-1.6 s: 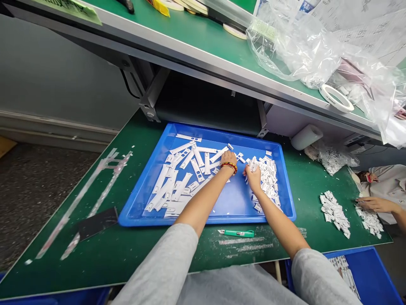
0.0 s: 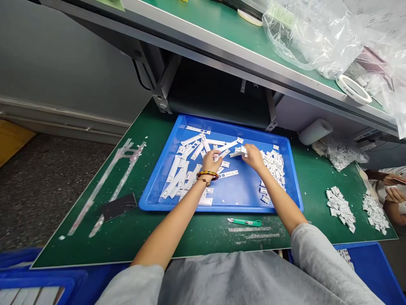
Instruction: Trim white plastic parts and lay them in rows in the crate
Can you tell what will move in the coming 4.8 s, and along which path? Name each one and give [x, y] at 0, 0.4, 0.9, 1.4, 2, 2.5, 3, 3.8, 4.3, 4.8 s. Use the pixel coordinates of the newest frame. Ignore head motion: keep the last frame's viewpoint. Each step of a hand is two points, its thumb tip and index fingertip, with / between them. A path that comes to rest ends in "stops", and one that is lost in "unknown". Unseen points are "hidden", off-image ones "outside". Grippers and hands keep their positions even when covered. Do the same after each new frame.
bunch of white plastic parts: [240, 152] [235, 154] [250, 165] [243, 172] [259, 171] [276, 194] [250, 197] [249, 206] [252, 201] [252, 202]
white plastic strip with holes: [223, 155] [222, 155] [235, 163] [232, 169] [247, 170] [263, 197] [238, 189] [236, 199] [238, 202] [237, 203]
white plastic strip with holes: [228, 174] [228, 174] [228, 174] [228, 174] [228, 174] [237, 171] [234, 179] [228, 182] [230, 188] [230, 191]
left hand: [221, 158]/[222, 155] [222, 159]/[223, 154] [229, 158]/[231, 153] [225, 164]/[234, 158] [226, 166]/[231, 163] [236, 174]/[236, 172] [241, 178]/[240, 176] [227, 184]/[235, 173] [227, 183]/[237, 175] [225, 181]/[237, 178]
right hand: [244, 156]/[242, 152] [239, 159]/[237, 155] [241, 167]/[241, 168] [234, 174]/[235, 178] [249, 173]/[250, 174] [267, 202]/[271, 204] [236, 199]/[237, 195] [236, 207]/[240, 207] stops

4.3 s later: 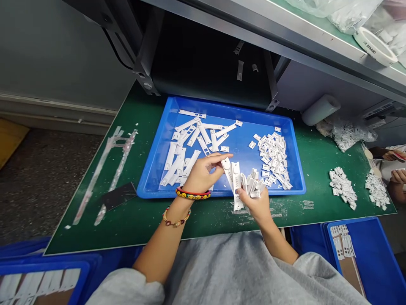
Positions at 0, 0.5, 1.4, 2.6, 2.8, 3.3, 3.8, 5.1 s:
bunch of white plastic parts: [252, 185] [253, 186] [289, 208] [262, 174] [257, 173] [242, 173] [250, 163] [254, 162]
white plastic strip with holes: [237, 186] [236, 187] [279, 207] stops
white plastic strip with holes: [228, 173] [229, 175] [284, 206] stops
small handful of white plastic strips: hidden hidden hidden hidden hidden [222, 132] [219, 141] [215, 152]
left hand: [225, 167]/[236, 159] [222, 165]/[236, 162] [218, 163]/[219, 163] [230, 152]/[231, 151] [227, 134]/[225, 125] [219, 133]/[222, 135] [222, 149]/[222, 159] [221, 154]/[220, 155]
right hand: [237, 190]/[238, 190] [237, 191]/[238, 193] [289, 210]/[287, 208] [255, 169]/[253, 166] [245, 173]/[252, 165] [236, 176]/[237, 170] [241, 159]/[247, 158] [246, 159]/[255, 156]

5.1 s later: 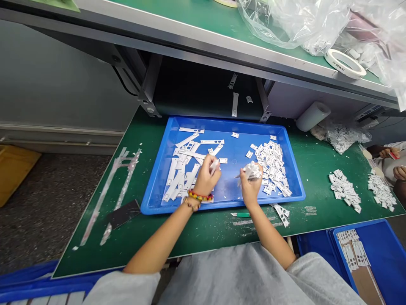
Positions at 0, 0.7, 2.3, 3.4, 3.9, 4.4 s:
bunch of white plastic parts: [251, 172] [224, 233] [218, 232] [213, 240] [207, 236] [201, 232]
long white plastic part: [235, 105] [235, 105] [236, 143] hidden hidden hidden
left hand: [220, 166]/[219, 168] [234, 241]/[223, 219] [226, 226]/[221, 222] [222, 232]/[220, 220] unknown
right hand: [243, 169]/[252, 166] [215, 245]/[221, 226] [245, 142]/[242, 142] [211, 260]/[197, 229] unknown

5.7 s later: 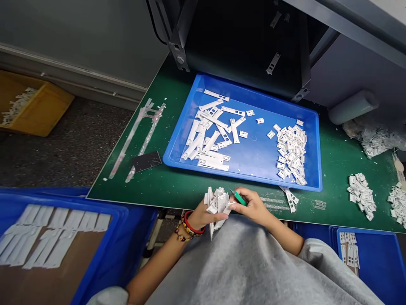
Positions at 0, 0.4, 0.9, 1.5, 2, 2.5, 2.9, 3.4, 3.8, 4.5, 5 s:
bunch of white plastic parts: [217, 203] [218, 211] [216, 223] [201, 240] [200, 246] [197, 246] [198, 249] [197, 255] [199, 257] [204, 254] [185, 227]
green utility knife: [239, 197] [248, 196] [242, 209] [247, 222] [245, 223] [239, 200] [247, 215] [236, 225] [234, 229] [236, 226] [237, 214]
long white plastic part: hidden [234, 208] [231, 216] [221, 223] [218, 229] [215, 224] [218, 226] [217, 228] [217, 229] [221, 226] [206, 238]
left hand: [228, 215]/[230, 203] [229, 222]/[230, 225] [234, 221]/[230, 215] [215, 231]/[220, 216] [206, 236]/[216, 220] [214, 230]/[216, 222] [210, 232]/[214, 222] [207, 234]/[213, 224] [207, 241]/[215, 224] [212, 238]/[218, 221] [205, 242]/[221, 236]
right hand: [227, 208]/[231, 205] [239, 204]/[238, 200] [243, 213]/[226, 206] [252, 224]/[237, 219] [249, 226]/[236, 220] [244, 204]/[236, 189] [253, 205]/[234, 215] [238, 225]/[232, 231] [224, 237]/[235, 231] [227, 234]/[236, 232] [221, 227]/[232, 227]

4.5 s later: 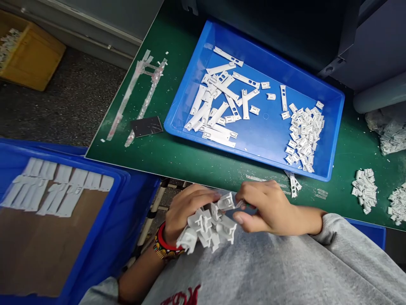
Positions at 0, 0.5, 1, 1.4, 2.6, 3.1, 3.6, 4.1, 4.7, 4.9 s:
bunch of white plastic parts: [206, 228] [186, 200] [190, 191] [197, 180] [202, 202] [202, 208] [202, 209] [205, 204] [201, 193] [200, 189]
green utility knife: [241, 205] [243, 194] [238, 193] [257, 171] [237, 189] [235, 189] [233, 189] [233, 191] [244, 192] [243, 193]
long white plastic part: [225, 203] [209, 214] [206, 212] [231, 188] [228, 170] stops
long white plastic part: hidden hidden hidden hidden [221, 185] [220, 189] [220, 187] [223, 183] [219, 195] [217, 199]
left hand: [214, 214]/[222, 198] [208, 218]/[225, 213] [204, 209]/[225, 208] [210, 188]/[218, 181] [212, 189]/[208, 179] [210, 194]/[206, 184] [206, 195]/[204, 184] [216, 195]/[211, 183] unknown
right hand: [234, 214]/[242, 211] [227, 204]/[237, 206] [222, 202]/[227, 201] [248, 174]/[242, 170] [242, 194]/[226, 188] [250, 169]/[239, 157] [229, 192]/[234, 199] [230, 192]/[239, 202] [231, 197]/[248, 201] [228, 201]/[246, 205]

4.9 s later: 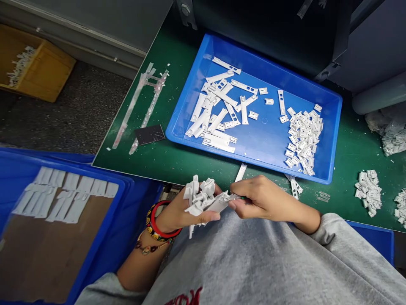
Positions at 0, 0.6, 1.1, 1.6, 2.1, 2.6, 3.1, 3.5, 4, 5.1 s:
bunch of white plastic parts: [200, 195] [195, 181] [197, 180] [196, 192] [194, 195] [200, 207] [199, 200] [199, 198] [196, 203] [197, 183]
green utility knife: [241, 198] [262, 173] [244, 176] [234, 187] [245, 190] [260, 174] [241, 205] [241, 205] [256, 185] [252, 181]
long white plastic part: [217, 204] [233, 182] [237, 181] [237, 178] [237, 178] [237, 178] [237, 178] [237, 178] [237, 178] hidden
long white plastic part: hidden hidden [210, 188] [219, 201] [218, 203] [230, 218] [227, 207] [228, 203] [227, 207] [225, 187]
left hand: [221, 212]/[219, 202] [210, 182]/[214, 177] [214, 181]/[213, 180] [222, 197]/[223, 200] [219, 203]/[221, 208] [227, 217]/[224, 212] [223, 209]/[224, 210] [225, 207]/[223, 202] [223, 211]/[220, 207] [217, 185]/[215, 178]
right hand: [226, 207]/[245, 210] [248, 174]/[247, 171] [236, 179]/[236, 168] [240, 192]/[226, 194] [239, 199]/[235, 197] [238, 192]/[236, 191] [236, 215]/[234, 211] [236, 210]/[240, 210] [242, 197]/[229, 198] [234, 186]/[232, 179]

